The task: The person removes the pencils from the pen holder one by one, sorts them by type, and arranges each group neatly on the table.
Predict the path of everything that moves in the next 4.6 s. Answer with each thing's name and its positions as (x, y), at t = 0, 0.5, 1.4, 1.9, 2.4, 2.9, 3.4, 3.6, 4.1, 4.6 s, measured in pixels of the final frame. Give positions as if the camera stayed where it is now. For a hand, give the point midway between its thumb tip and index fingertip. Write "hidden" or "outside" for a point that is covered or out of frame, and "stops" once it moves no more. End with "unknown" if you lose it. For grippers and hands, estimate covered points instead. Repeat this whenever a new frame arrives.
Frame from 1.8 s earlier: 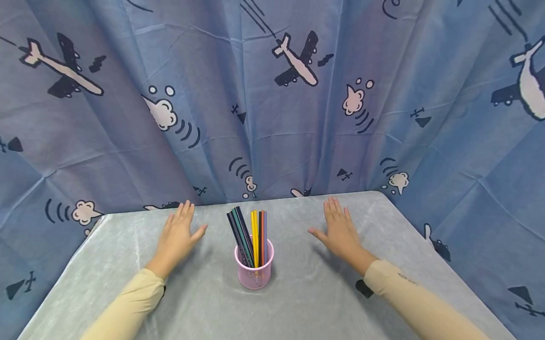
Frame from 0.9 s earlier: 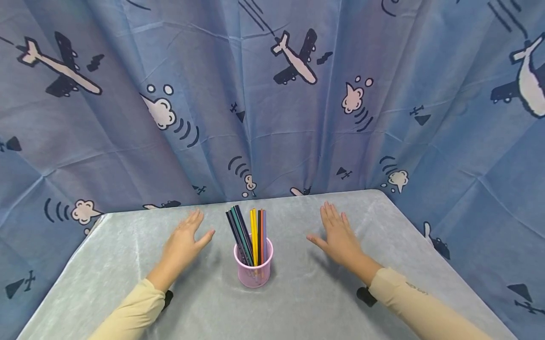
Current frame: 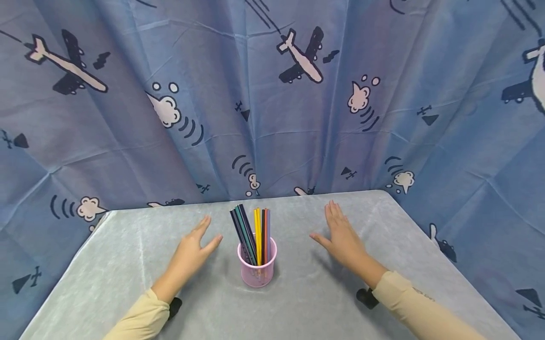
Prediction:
left hand: (225, 225) (233, 234) (247, 241) (250, 243) stops
right hand: (328, 219) (322, 223) (310, 232) (305, 234) (302, 234) (290, 234) (283, 232) (281, 230) (276, 227) (276, 225)

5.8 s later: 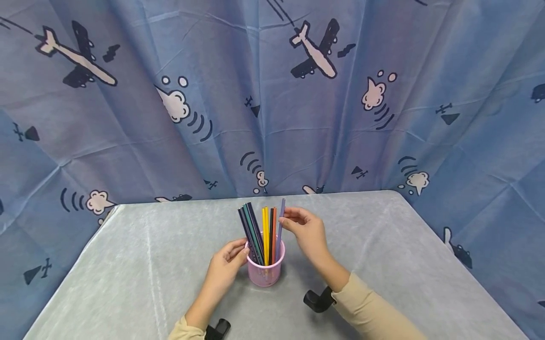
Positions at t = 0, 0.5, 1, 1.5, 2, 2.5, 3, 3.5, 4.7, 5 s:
purple pencil with pink eraser: (280, 234) (283, 225) (295, 215) (311, 213) (311, 227) (309, 245) (305, 257) (303, 265) (301, 269) (300, 269)
right hand: (290, 215) (295, 207) (308, 197) (325, 195) (323, 207) (318, 221) (311, 234) (309, 243) (305, 247) (306, 241)

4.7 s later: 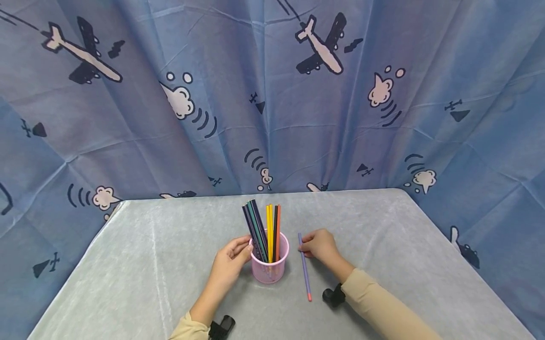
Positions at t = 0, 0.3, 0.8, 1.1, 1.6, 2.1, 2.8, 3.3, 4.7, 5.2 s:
orange pencil with yellow eraser: (278, 234) (278, 234) (278, 234) (278, 234) (278, 234) (278, 235) (280, 232) (288, 218) (319, 229) (318, 244)
right hand: (309, 246) (310, 239) (303, 221) (297, 218) (291, 217) (288, 217) (290, 210) (303, 195) (330, 202) (327, 215)

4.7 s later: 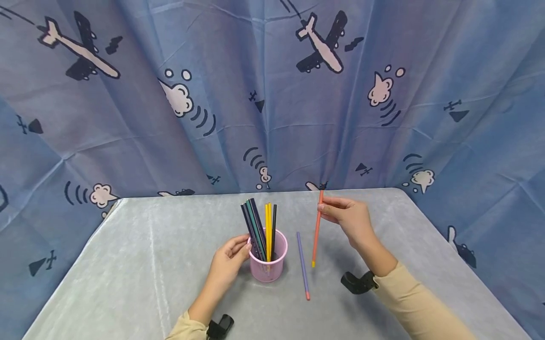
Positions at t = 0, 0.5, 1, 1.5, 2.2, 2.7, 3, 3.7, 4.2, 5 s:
orange pencil with yellow eraser: (318, 229) (317, 243) (318, 250) (318, 255) (316, 260) (315, 263) stops
right hand: (329, 201) (326, 215) (323, 223) (322, 229) (320, 235) (319, 237) (319, 238) (318, 239) (309, 224) (291, 220)

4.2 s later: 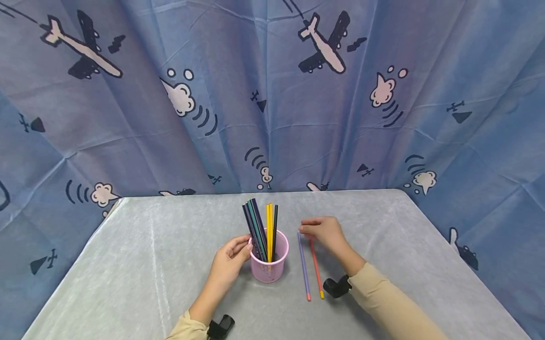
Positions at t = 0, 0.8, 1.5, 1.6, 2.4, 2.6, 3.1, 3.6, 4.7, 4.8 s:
black pencil: (275, 234) (275, 234) (275, 234) (274, 234) (275, 235) (276, 232) (280, 227) (288, 217) (314, 219) (316, 220)
right hand: (310, 225) (292, 221) (286, 218) (285, 218) (284, 216) (285, 214) (291, 203) (301, 196) (328, 191) (330, 193)

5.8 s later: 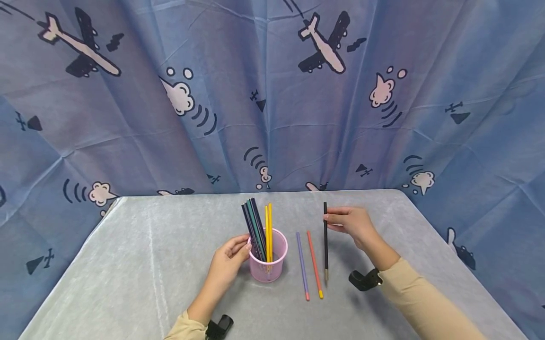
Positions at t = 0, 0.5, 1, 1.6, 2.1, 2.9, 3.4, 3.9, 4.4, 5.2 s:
black pencil: (326, 244) (327, 253) (327, 257) (327, 261) (326, 263) (325, 264) (326, 264) (326, 264) (326, 264) hidden
right hand: (333, 213) (331, 224) (331, 230) (330, 235) (329, 238) (327, 239) (321, 225) (303, 223) (288, 219) (280, 215)

